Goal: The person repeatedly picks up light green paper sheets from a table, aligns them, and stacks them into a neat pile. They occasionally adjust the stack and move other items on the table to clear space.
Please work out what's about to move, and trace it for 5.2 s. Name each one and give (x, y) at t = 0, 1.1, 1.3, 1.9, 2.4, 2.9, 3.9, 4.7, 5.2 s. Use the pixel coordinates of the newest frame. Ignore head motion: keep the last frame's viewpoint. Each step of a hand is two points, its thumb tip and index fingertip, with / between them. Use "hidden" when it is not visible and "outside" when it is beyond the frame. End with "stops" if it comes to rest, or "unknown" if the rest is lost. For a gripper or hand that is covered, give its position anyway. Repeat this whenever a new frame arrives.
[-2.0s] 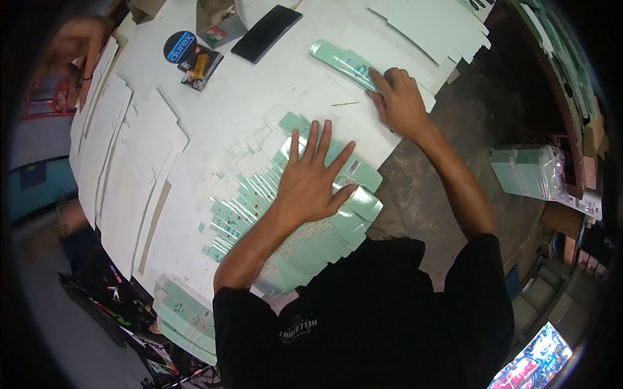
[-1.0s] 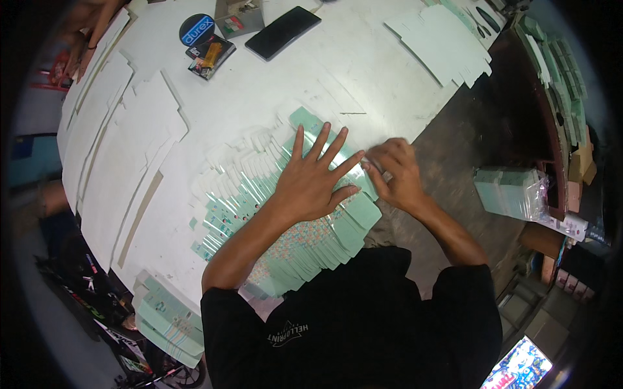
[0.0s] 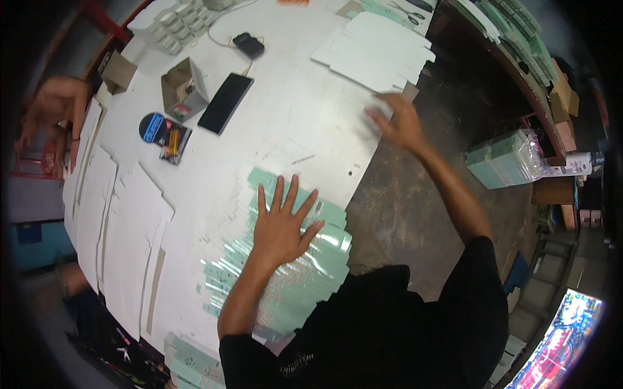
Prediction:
fanned pile of light green sheets: (282, 267) (278, 261) (268, 265) (268, 271) (271, 270) stops
stack of white-backed carton sheets: (375, 53) (341, 98) (340, 102) (318, 118) stops
light green carton sheet: hidden hidden (308, 137) (310, 151) (303, 201) hidden hidden hidden hidden
light green carton sheet: hidden hidden hidden hidden (309, 153) (302, 201) (301, 210) hidden hidden
light green carton sheet: hidden hidden hidden hidden hidden (311, 154) (302, 160) (314, 210) (310, 216)
left hand: (320, 223)/(313, 191) (321, 230)/(315, 197) (315, 221)/(307, 189) (306, 214)/(298, 180) (329, 230)/(322, 192) (329, 234)/(302, 187) (317, 227)/(308, 196) (304, 234)/(314, 191) (318, 241)/(306, 198)
right hand: (370, 116)/(375, 98) (361, 78)/(364, 46) (315, 148)/(321, 115) (329, 165)/(322, 152) (334, 169)/(323, 141) (319, 209)/(311, 199) (329, 171)/(318, 148) (317, 193)/(323, 198) (319, 188)/(319, 175)

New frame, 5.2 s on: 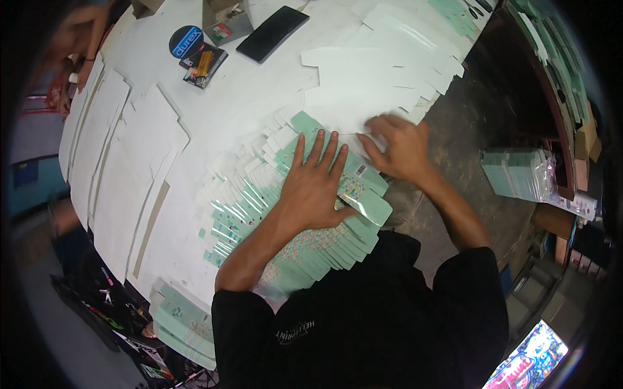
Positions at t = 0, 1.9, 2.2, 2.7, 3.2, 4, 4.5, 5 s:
light green carton sheet: hidden (376, 82) (358, 108) (349, 133) (345, 160) (338, 157) hidden hidden
light green carton sheet: hidden hidden hidden hidden hidden (354, 107) (344, 152) (339, 152)
light green carton sheet: hidden hidden hidden hidden hidden hidden (384, 67) (363, 95)
left hand: (346, 196)/(345, 146) (367, 202)/(357, 155) (357, 183)/(349, 143) (338, 185)/(360, 138) (341, 188)/(356, 141) (350, 178)/(346, 143) (352, 194)/(360, 150) (353, 174)/(357, 138)
right hand: (362, 140)/(363, 126) (391, 99)/(391, 82) (375, 117)/(370, 97) (355, 129)/(355, 132) (356, 143)/(356, 143) (367, 122)/(370, 101) (384, 113)/(377, 104) (371, 115)/(372, 100)

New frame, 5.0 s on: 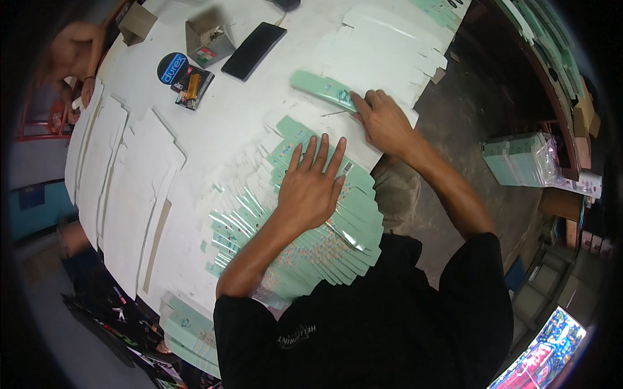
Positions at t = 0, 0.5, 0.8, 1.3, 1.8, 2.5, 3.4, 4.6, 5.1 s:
light green carton sheet: (346, 99) (334, 160) (332, 158) hidden hidden hidden hidden hidden hidden
light green carton sheet: hidden (366, 73) (345, 101) (336, 157) (333, 158) hidden hidden hidden hidden
light green carton sheet: hidden hidden hidden (362, 70) (357, 89) (350, 129) hidden hidden hidden
left hand: (343, 178)/(343, 143) (352, 193)/(352, 153) (349, 185)/(354, 158) (356, 199)/(359, 157) (352, 187)/(352, 150) (349, 179)/(352, 136) (348, 181)/(355, 139) stops
right hand: (356, 118)/(355, 103) (379, 88)/(375, 70) (355, 116)/(357, 96) (369, 96)/(369, 78) (347, 123)/(350, 91) (360, 130)/(344, 106) (359, 127)/(346, 126) (352, 128)/(348, 127) (357, 125)/(348, 126)

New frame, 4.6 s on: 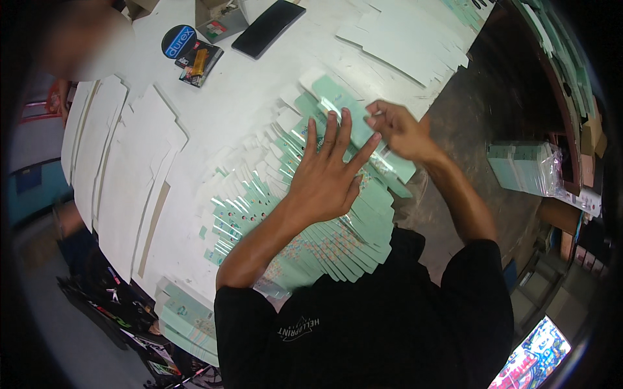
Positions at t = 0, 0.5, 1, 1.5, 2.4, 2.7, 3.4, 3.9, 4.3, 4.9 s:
light green carton sheet: (360, 128) (367, 136) (357, 140) (347, 144) hidden hidden hidden hidden hidden hidden
light green carton sheet: hidden hidden hidden (380, 55) (348, 106) (348, 106) (364, 107) (365, 121) (362, 126) (348, 144)
left hand: (356, 178)/(367, 128) (356, 178)/(369, 130) (357, 178)/(353, 139) (356, 170)/(341, 139) (355, 171)/(342, 145) (353, 170)/(341, 144) (356, 168)/(336, 119) (355, 168)/(333, 115) (361, 168)/(331, 116) (359, 167)/(339, 123)
right hand: (365, 119)/(361, 117) (372, 117)/(362, 117) (359, 125)/(361, 122) (389, 106)/(389, 91) (357, 134)/(362, 104) (370, 132)/(366, 105) (390, 126)/(392, 110) (369, 118)/(359, 112) (364, 119)/(354, 114) (349, 148)/(344, 148)

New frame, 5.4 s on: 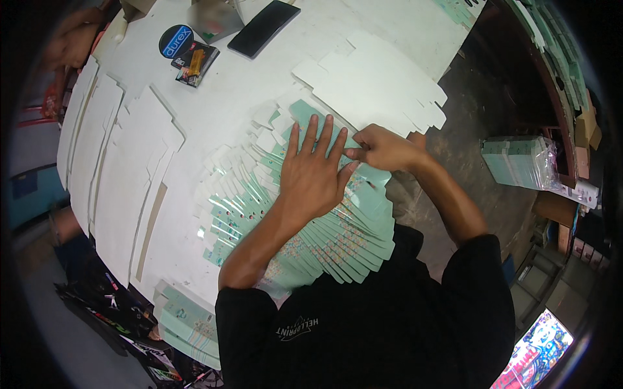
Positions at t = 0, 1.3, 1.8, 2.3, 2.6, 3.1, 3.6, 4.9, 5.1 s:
light green carton sheet: (349, 102) (349, 99) (351, 92) (350, 99) (365, 109) (379, 100) (362, 137) hidden hidden
light green carton sheet: hidden hidden hidden hidden hidden hidden hidden (375, 87) (352, 87)
right hand: (351, 155)/(360, 155) (370, 104)/(371, 88) (372, 111)/(363, 85) (386, 109)/(379, 91) (375, 100)/(363, 94) (389, 85)/(380, 77) (366, 120)/(355, 119) (394, 96)/(384, 86) (367, 103)/(365, 79)

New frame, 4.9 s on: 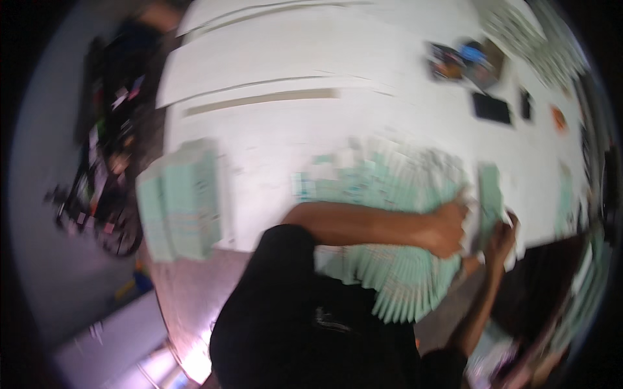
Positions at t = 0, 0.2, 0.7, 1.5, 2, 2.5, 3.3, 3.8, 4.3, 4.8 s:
fanned pile of light green sheets: (389, 226) (392, 220) (405, 228) (401, 229) (410, 231) (403, 231) (405, 236) (404, 231) (410, 233) (402, 232)
light green carton sheet: (492, 209) (484, 195) (491, 203) (470, 223) (462, 233) (451, 235) (449, 237) (445, 242) (449, 248) hidden
light green carton sheet: hidden hidden hidden hidden hidden (487, 214) (489, 204) (477, 220) (472, 218) (449, 231)
left hand: (455, 252)/(457, 237) (458, 243)/(458, 226) (456, 236)/(476, 209) (450, 238)/(460, 206) (445, 228)/(485, 209) (434, 229)/(464, 217) (452, 233)/(463, 210) (453, 231)/(460, 209) (456, 228)/(473, 187) (434, 228)/(466, 210)
right hand: (495, 226)/(496, 214) (481, 213)/(494, 200) (497, 231)/(504, 217) (479, 218)/(469, 206) (467, 222)/(458, 216) (468, 234)/(481, 228) (480, 223)/(491, 213) (486, 215)/(479, 207) (481, 211)/(475, 206) (457, 223)/(464, 223)

